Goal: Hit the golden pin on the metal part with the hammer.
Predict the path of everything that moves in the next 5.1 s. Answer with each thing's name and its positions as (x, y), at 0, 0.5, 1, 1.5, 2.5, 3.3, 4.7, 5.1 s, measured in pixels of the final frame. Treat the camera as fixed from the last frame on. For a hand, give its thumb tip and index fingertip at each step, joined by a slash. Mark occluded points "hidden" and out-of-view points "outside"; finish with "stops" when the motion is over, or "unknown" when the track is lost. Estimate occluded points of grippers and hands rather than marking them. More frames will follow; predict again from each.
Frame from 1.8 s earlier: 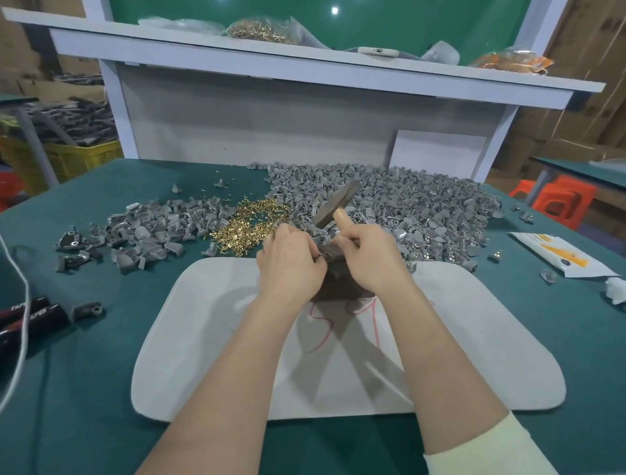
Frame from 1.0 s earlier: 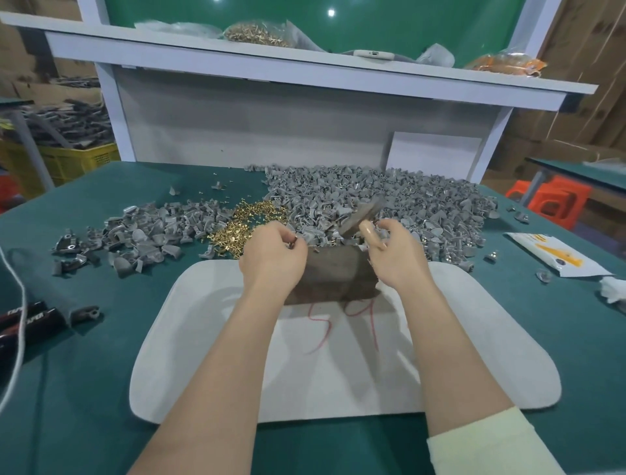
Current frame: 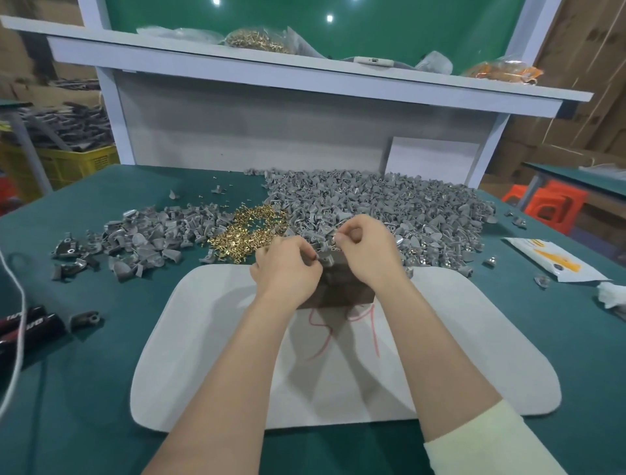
wooden-handled hammer: hidden hidden hidden hidden (384, 246) (384, 246) (375, 250) (354, 218)
small grey metal part: (325, 259) (328, 241) (326, 241) (324, 260) (323, 258) (321, 260) (325, 263) (308, 255)
left hand: (314, 257)/(317, 254) (322, 240)/(326, 239) (324, 238)/(327, 239) (317, 260)/(321, 255) (314, 256)/(318, 257) (317, 260)/(320, 262) (315, 261)/(319, 264) (305, 256)/(304, 257)
right hand: (337, 231)/(336, 234) (332, 240)/(330, 230) (329, 239)/(326, 240) (331, 256)/(325, 257) (329, 250)/(325, 251) (329, 255)/(324, 257) (379, 260)/(384, 262) (365, 243)/(360, 224)

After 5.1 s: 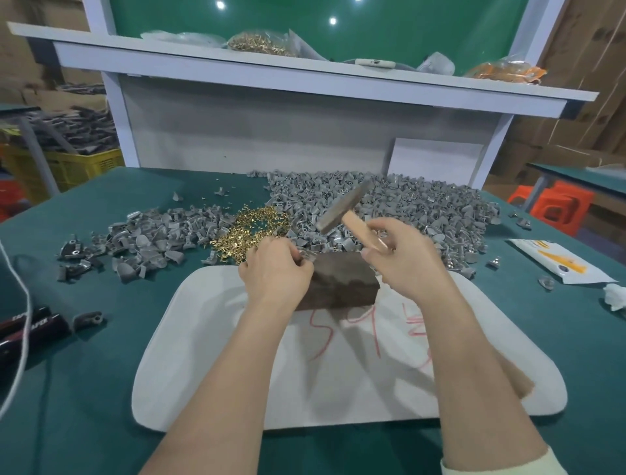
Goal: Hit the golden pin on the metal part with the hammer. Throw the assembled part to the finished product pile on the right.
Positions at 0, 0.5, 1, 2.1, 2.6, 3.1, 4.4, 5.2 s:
wooden-handled hammer: (352, 219) (329, 231) (337, 209) (359, 222) hidden hidden hidden (358, 253)
small grey metal part: (307, 257) (304, 259) (305, 258) (305, 260) (317, 251) (271, 235) hidden hidden
left hand: (304, 257)/(303, 258) (299, 257)/(297, 257) (297, 254)/(297, 255) (295, 256)/(300, 261) (310, 247)/(314, 250) (276, 228)/(280, 218) (211, 238)/(206, 224) (221, 235)/(219, 220)
right hand: (364, 244)/(359, 226) (345, 235)/(337, 224) (353, 224)/(346, 211) (369, 231)/(367, 226) (363, 236)/(364, 231) (336, 216)/(328, 223) (327, 240)/(332, 236) (315, 230)/(309, 232)

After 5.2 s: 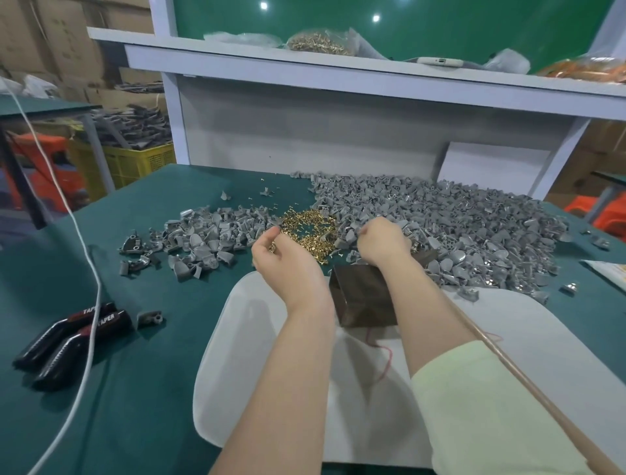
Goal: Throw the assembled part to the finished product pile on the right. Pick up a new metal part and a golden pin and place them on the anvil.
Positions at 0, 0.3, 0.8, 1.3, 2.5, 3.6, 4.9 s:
small grey metal part: hidden hidden hidden (296, 226) (284, 237) (378, 270) (388, 255)
left hand: (279, 241)/(279, 226) (244, 239)/(243, 229) (242, 243)/(242, 233) (297, 231)/(290, 224) (284, 245)/(289, 234) (383, 271)/(381, 271) (380, 248)/(384, 245)
right hand: (367, 239)/(360, 240) (277, 252)/(268, 247) (269, 253)/(271, 261) (303, 223)/(298, 221) (310, 255)/(310, 255) (393, 257)/(386, 249) (393, 248)/(392, 256)

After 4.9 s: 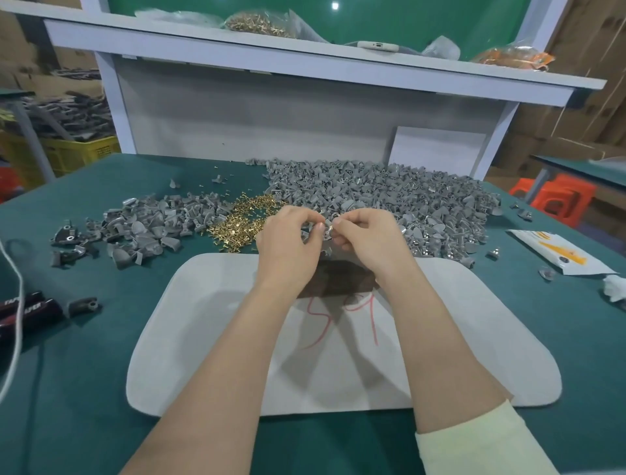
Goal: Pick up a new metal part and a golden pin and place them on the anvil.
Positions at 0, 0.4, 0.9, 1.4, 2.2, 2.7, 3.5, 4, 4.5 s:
small grey metal part: (327, 229) (323, 250) (323, 250) (327, 253) (325, 252) (327, 253) (323, 249) stops
tiny golden pin: (331, 226) (330, 232) (329, 240) (329, 247) hidden hidden hidden (327, 244) (328, 243)
left hand: (319, 222)/(323, 220) (317, 240)/(323, 245) (325, 249)/(324, 247) (323, 248)/(324, 249) (323, 249)/(323, 249) (323, 249)/(325, 249) (324, 248)/(322, 247) stops
right hand: (332, 222)/(330, 229) (326, 241)/(326, 245) (325, 242)/(324, 245) (331, 241)/(329, 247) stops

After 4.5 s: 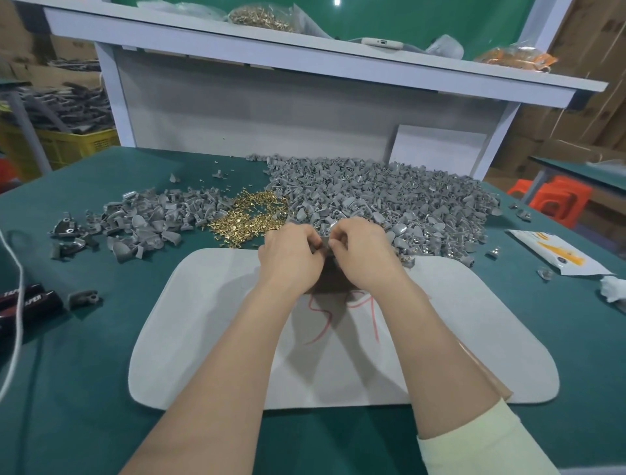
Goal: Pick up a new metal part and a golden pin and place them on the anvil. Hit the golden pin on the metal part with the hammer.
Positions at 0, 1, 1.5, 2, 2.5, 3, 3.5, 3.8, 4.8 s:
wooden-handled hammer: hidden hidden (366, 245) (350, 203) (351, 186) (334, 223) (348, 192) (344, 215) (385, 219)
small grey metal part: (326, 246) (330, 246) (316, 244) stops
left hand: (326, 245)/(322, 244) (325, 245)/(325, 248) (310, 242)/(310, 245) (310, 242)/(306, 244) (306, 239)/(302, 245) (309, 242)/(301, 243) (308, 237)/(302, 246) (309, 240)/(301, 239) (300, 239)/(303, 243)
right hand: (332, 235)/(331, 239) (337, 237)/(332, 235) (373, 243)/(385, 271) (365, 225)/(356, 196) (368, 211)/(359, 177) (351, 240)/(337, 214) (364, 214)/(355, 180) (361, 233)/(348, 203) (386, 228)/(382, 224)

